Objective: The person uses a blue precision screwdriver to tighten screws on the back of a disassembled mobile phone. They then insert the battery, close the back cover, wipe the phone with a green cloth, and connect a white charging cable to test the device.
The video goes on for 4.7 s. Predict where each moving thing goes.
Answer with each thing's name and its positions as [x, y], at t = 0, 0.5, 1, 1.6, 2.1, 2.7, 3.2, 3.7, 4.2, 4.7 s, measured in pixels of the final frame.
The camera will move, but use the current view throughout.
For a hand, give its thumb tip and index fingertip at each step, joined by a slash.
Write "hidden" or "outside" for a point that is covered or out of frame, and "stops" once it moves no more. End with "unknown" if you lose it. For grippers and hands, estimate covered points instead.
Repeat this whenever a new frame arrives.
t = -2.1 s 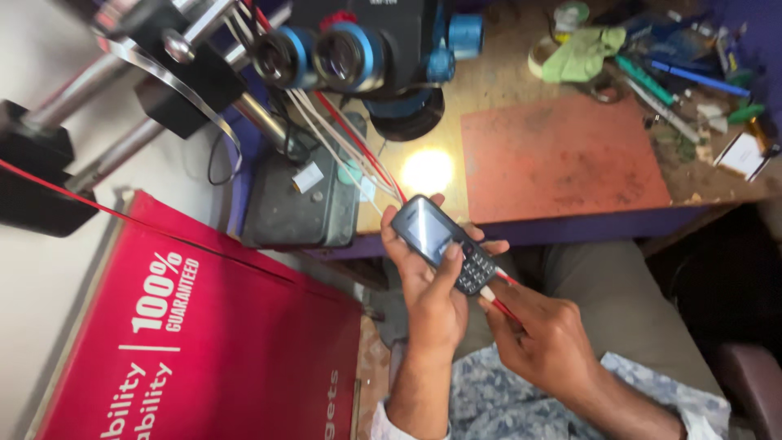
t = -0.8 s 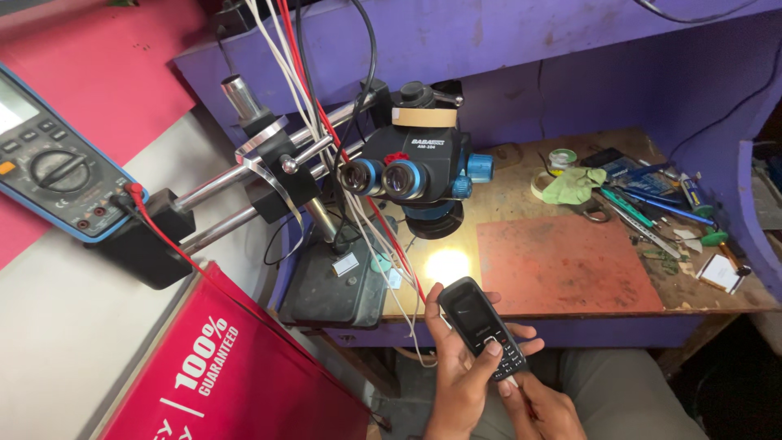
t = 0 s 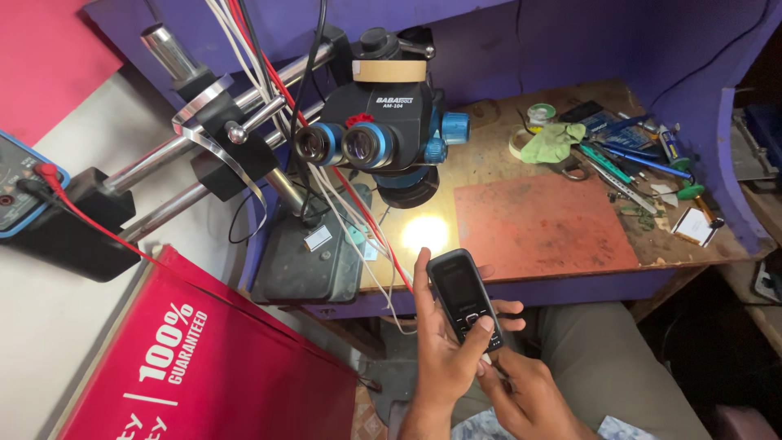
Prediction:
black keypad mobile phone: [464, 301] [465, 302] [462, 304] [460, 302] [464, 304] [517, 328] [516, 316] [500, 290] [453, 270] [416, 240]
red charging cable: [382, 238] [379, 238] [382, 245] [385, 251] [384, 254] [360, 247] stops
left hand: [490, 317]/[426, 250] [489, 329]/[445, 262] [488, 330]/[456, 278] [485, 326]/[454, 280] [489, 329]/[458, 278] [537, 339]/[513, 283] [534, 327]/[518, 277] [512, 310]/[498, 268] [470, 288]/[455, 257] [430, 255]/[413, 225]
right hand: [483, 370]/[483, 373] [480, 375]/[488, 379] [477, 374]/[484, 377] [477, 366]/[489, 359] [478, 370]/[492, 363] [520, 338]/[509, 310] [533, 322]/[497, 291] [527, 318]/[528, 289] [511, 321]/[515, 289] [470, 281]/[469, 251]

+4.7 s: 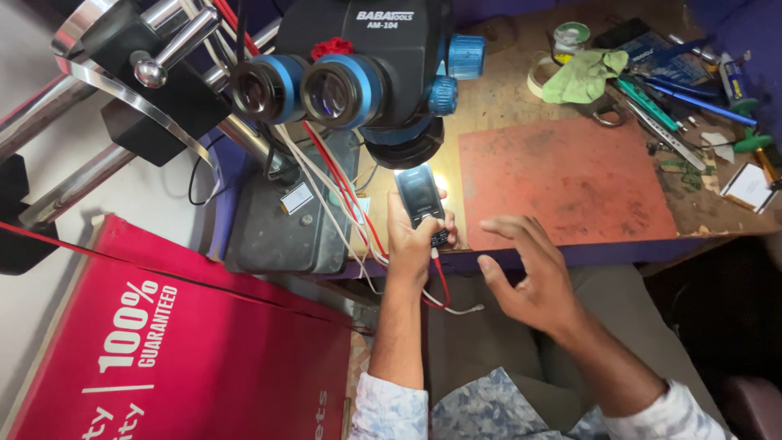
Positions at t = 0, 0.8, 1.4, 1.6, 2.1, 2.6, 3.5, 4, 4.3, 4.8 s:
black keypad mobile phone: [423, 203] [426, 196] [426, 196] [426, 196] [429, 197] [443, 201] [481, 214] [477, 211] stops
left hand: [439, 221]/[420, 184] [442, 216]/[427, 174] [442, 215]/[428, 174] [441, 213]/[429, 175] [443, 215]/[429, 176] [458, 225]/[443, 180] [495, 234]/[477, 188] stops
right hand: [487, 259]/[489, 224] [451, 237]/[446, 177] [453, 235]/[445, 177] [453, 234]/[445, 178] [455, 232]/[446, 180] [478, 225]/[467, 189] [524, 218]/[510, 204] [522, 215]/[507, 201] [520, 214]/[504, 200] [514, 217]/[502, 203]

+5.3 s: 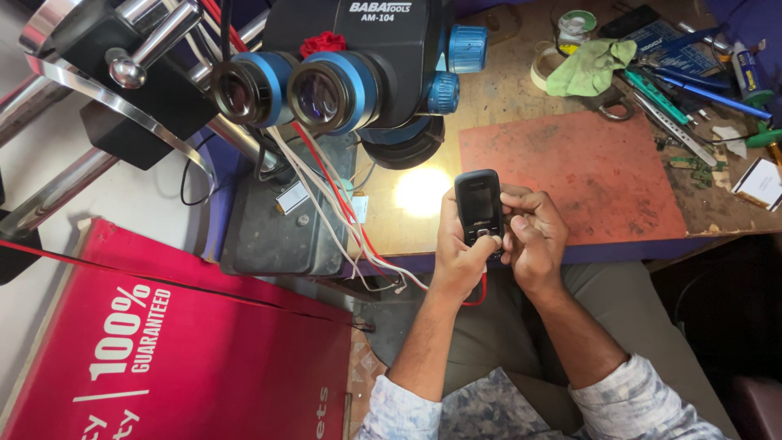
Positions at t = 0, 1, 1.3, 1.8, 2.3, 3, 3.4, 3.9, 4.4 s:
black keypad mobile phone: [480, 213] [477, 211] [477, 211] [489, 203] [460, 194] [446, 201] [544, 208] [641, 203] [603, 168]
green cloth: [589, 67] [589, 67] [589, 67] [589, 67] [589, 67] [589, 67] [589, 67] [607, 56] [632, 45]
left hand: [497, 237]/[478, 186] [491, 233]/[473, 183] [493, 232]/[477, 186] [504, 226]/[488, 181] [477, 188]/[464, 168] [453, 191]/[458, 185] [538, 218]/[524, 184] [616, 106]/[622, 83] [589, 91]/[601, 70]
right hand: [520, 219]/[509, 203] [515, 216]/[503, 200] [519, 215]/[503, 198] [592, 260]/[589, 229] [592, 278]/[582, 254] [450, 351]/[446, 330] [560, 249]/[554, 228] [669, 230]/[657, 200] [635, 178]/[650, 161]

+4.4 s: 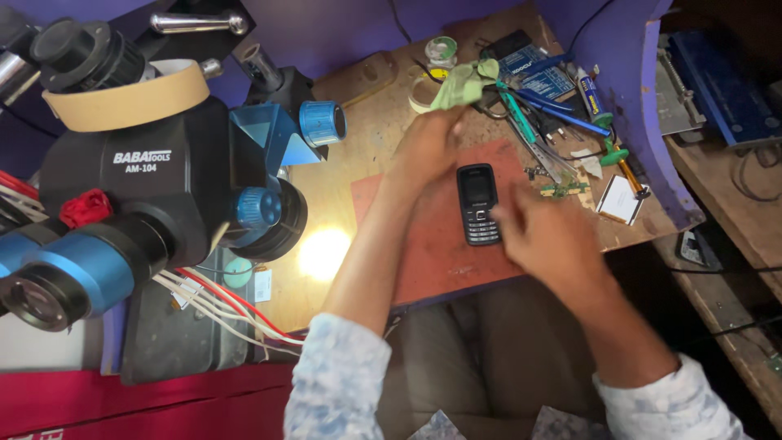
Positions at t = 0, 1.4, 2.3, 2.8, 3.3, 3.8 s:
green cloth: [462, 86] [462, 86] [528, 50] [542, 56] stops
thin black cable: [422, 66] [422, 66] [422, 66] [441, 6] [411, 49] [375, 102]
left hand: [458, 128]/[466, 106] [504, 257]/[445, 173] [502, 257]/[441, 172] stops
right hand: [504, 215]/[518, 193] [526, 119]/[525, 108] [543, 86]/[526, 90] [509, 107]/[493, 25] [456, 61]/[448, 50] [498, 127]/[486, 108]

